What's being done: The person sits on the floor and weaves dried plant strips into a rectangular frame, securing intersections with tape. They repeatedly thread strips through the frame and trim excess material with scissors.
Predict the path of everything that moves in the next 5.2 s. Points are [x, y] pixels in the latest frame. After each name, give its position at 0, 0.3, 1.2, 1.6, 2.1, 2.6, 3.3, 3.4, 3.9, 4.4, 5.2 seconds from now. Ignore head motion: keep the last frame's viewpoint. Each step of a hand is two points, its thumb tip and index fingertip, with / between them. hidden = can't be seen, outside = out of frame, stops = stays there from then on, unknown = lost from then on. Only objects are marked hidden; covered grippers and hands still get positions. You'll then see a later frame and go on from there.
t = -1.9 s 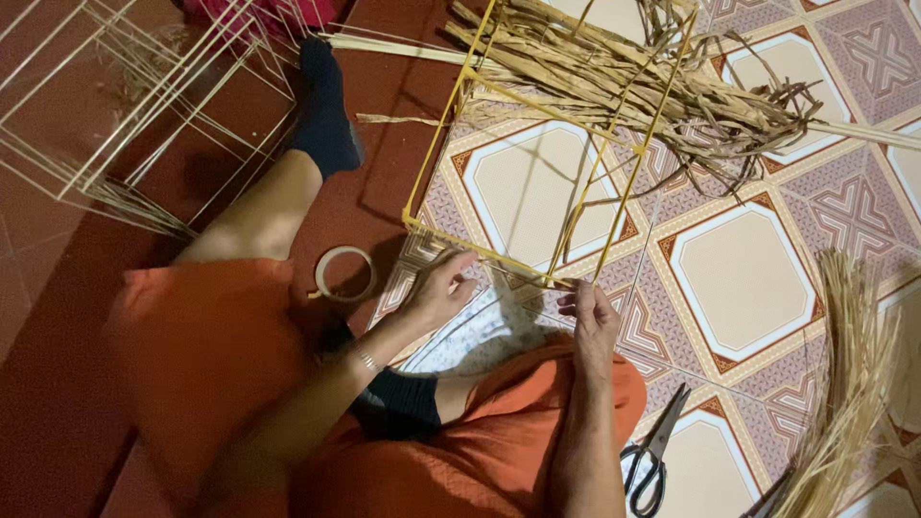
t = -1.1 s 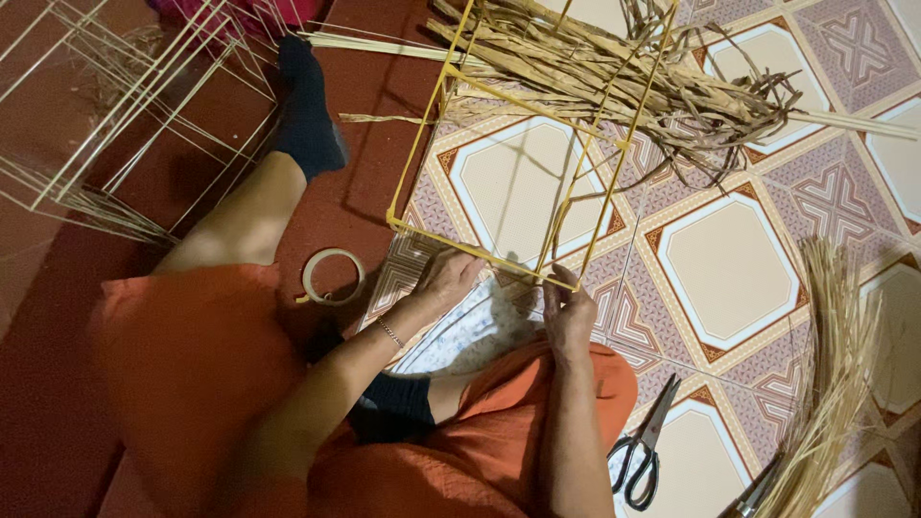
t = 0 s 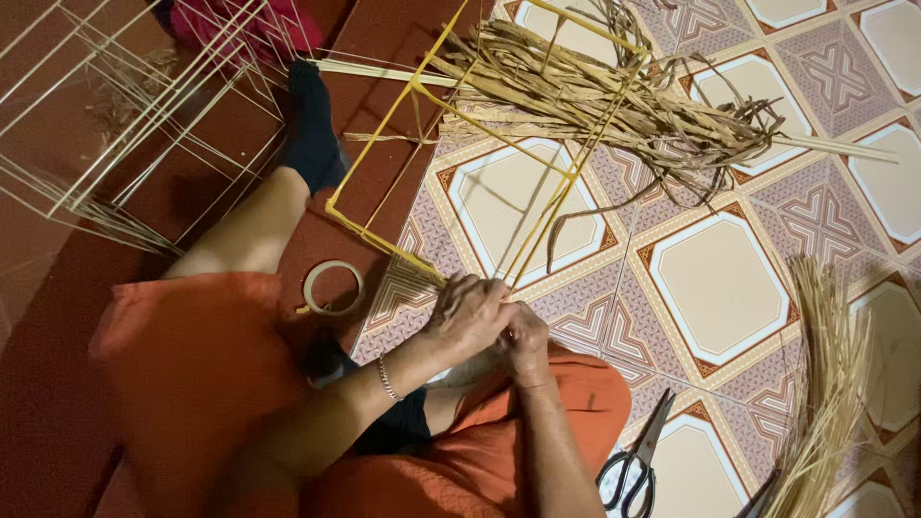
yellow rectangular box frame: [486, 132] [475, 124] [461, 116] [514, 168] [535, 189] [529, 204] [517, 215] [516, 216] [513, 219] [511, 206] [515, 196]
left hand: [513, 299]/[504, 293] [476, 287]/[467, 297] [370, 243]/[348, 260] [382, 213]/[364, 230] [396, 204]/[384, 219] [443, 204]/[451, 179] [519, 224]/[516, 245] [513, 228]/[520, 239] [493, 267]/[480, 274] [474, 268]/[464, 282] [492, 292]/[498, 289]
right hand: [503, 316]/[502, 318] [476, 313]/[480, 305] [445, 317]/[460, 302] [486, 308]/[491, 293] [549, 283]/[551, 274] [494, 289]/[495, 285] [461, 296]/[460, 295] [459, 299]/[458, 298] [450, 296]/[454, 290] [458, 300]/[455, 293] [523, 299]/[514, 298]

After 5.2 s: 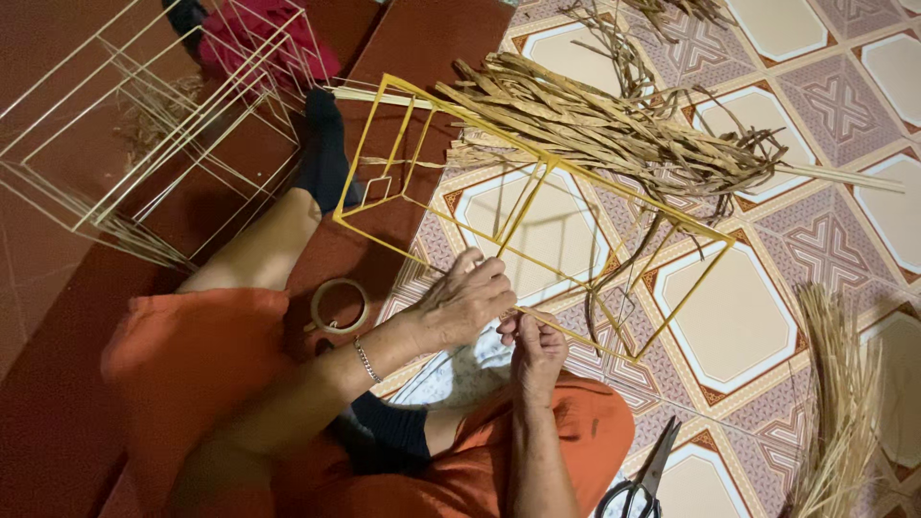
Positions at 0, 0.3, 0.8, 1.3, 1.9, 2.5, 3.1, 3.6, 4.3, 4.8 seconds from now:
yellow rectangular box frame: [521, 216] [522, 217] [518, 220] [520, 222] [521, 223] [519, 229] [524, 234] [526, 236] [527, 238] [533, 242]
left hand: [499, 309]/[504, 306] [504, 311]/[502, 314] [503, 307]/[503, 313] [517, 311]/[535, 285] [543, 179]/[555, 184] [544, 180]/[534, 198] [554, 183]/[554, 202] [534, 217]/[525, 225] [346, 208]/[367, 214] [354, 215]/[355, 214]
right hand: [529, 316]/[520, 316] [530, 316]/[524, 310] [550, 320]/[543, 317] [630, 343]/[613, 342] [619, 352]/[598, 351] [617, 355]/[598, 355] [619, 357]/[603, 360] [623, 349]/[605, 350] [628, 348]/[610, 349] [640, 348]/[619, 346]

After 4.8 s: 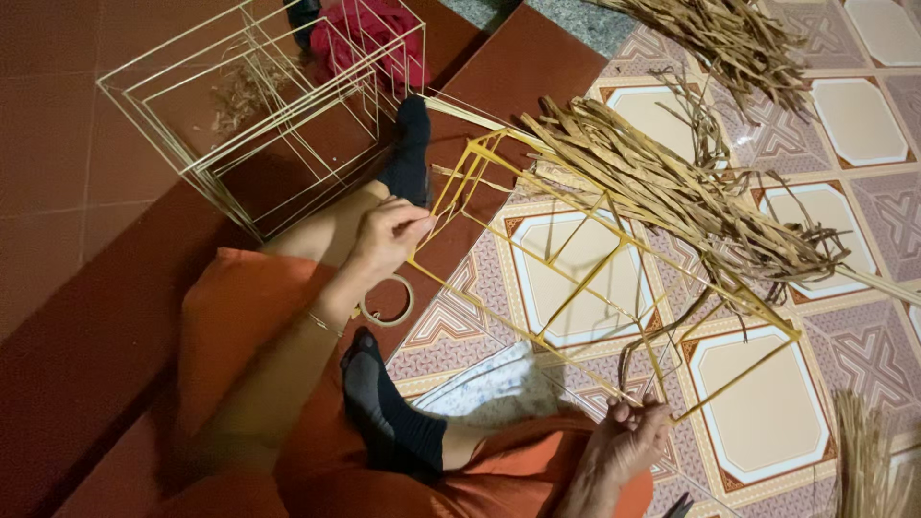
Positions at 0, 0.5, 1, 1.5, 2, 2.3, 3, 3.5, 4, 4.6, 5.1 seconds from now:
yellow rectangular box frame: [593, 281] [621, 273] [658, 289] [662, 287] [664, 280] [667, 283] [657, 280] [673, 290] [619, 311] [602, 210] [598, 244]
left hand: [431, 217]/[431, 216] [451, 241]/[461, 247] [526, 346]/[534, 345] [551, 395]/[532, 394] [509, 296]/[509, 283] [526, 286]/[520, 287] [520, 299]/[499, 313] [516, 227]/[516, 232] [458, 234]/[463, 257] [516, 155]/[527, 164] [495, 251]/[510, 259]
right hand: [674, 409]/[652, 402] [660, 398]/[653, 378] [545, 371]/[542, 357] [570, 384]/[553, 361] [619, 404]/[578, 397] [615, 402]/[577, 396] [617, 405]/[579, 400] [610, 410]/[590, 389] [544, 441]/[522, 427] [603, 332]/[585, 317] [611, 380]/[599, 367]

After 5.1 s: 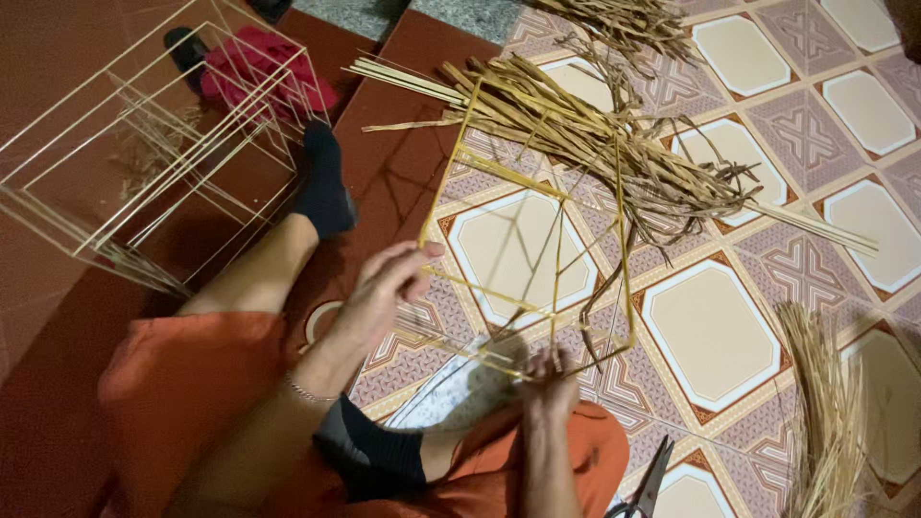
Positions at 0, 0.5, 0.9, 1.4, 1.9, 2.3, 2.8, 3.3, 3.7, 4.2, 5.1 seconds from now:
yellow rectangular box frame: [525, 223] [543, 215] [543, 225] [545, 225] [550, 228] [549, 230] [544, 219] [529, 239] stops
left hand: [416, 253]/[435, 258] [521, 334]/[524, 332] [513, 329]/[518, 323] [484, 241]/[479, 266] [477, 235]/[474, 233] [473, 236]/[474, 237] [480, 239]/[470, 248] [495, 297]/[496, 281] [498, 303]/[492, 304] [498, 312]/[474, 307] [499, 299]/[490, 306]
right hand: [572, 350]/[559, 340] [537, 363]/[539, 348] [495, 357]/[493, 349] [522, 361]/[513, 349] [531, 360]/[517, 355] [531, 360]/[514, 355] [571, 352]/[553, 345] [645, 347]/[626, 338] [642, 347]/[623, 342] [576, 329]/[581, 323] [503, 302]/[511, 308]

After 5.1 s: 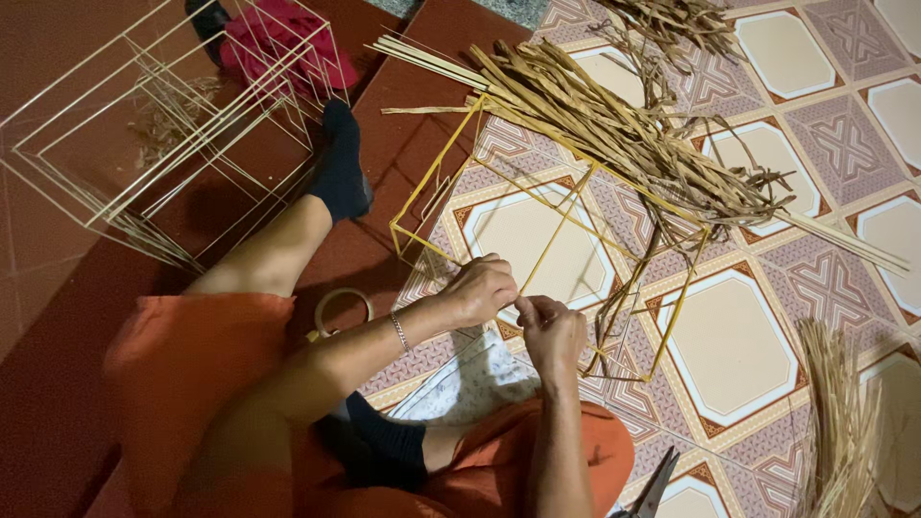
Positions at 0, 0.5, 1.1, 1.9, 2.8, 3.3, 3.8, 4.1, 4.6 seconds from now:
left hand: [513, 293]/[502, 300] [479, 278]/[464, 278] [459, 260]/[465, 257] [430, 171]/[437, 188] [455, 144]/[456, 150] [444, 149]/[447, 150] [459, 128]/[453, 133] [477, 126]/[477, 131] [477, 118]/[465, 121]

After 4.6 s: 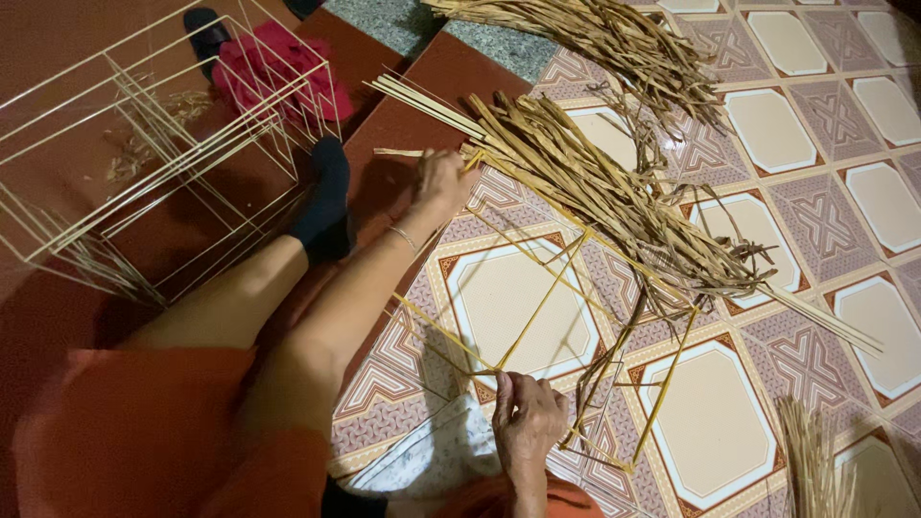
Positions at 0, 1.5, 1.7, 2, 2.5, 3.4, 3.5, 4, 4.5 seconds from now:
left hand: [467, 172]/[454, 173] [563, 258]/[563, 274] [559, 262]/[555, 269] [561, 257]/[555, 265] [538, 252]/[537, 252] [479, 349]/[473, 350] stops
right hand: [501, 371]/[507, 379] [505, 367]/[510, 376] [505, 365]/[510, 374] [507, 368]/[510, 375] [505, 365]/[512, 365] [508, 421]/[512, 413] [477, 414]/[490, 396] [484, 361]/[482, 349] [496, 368]/[490, 357]

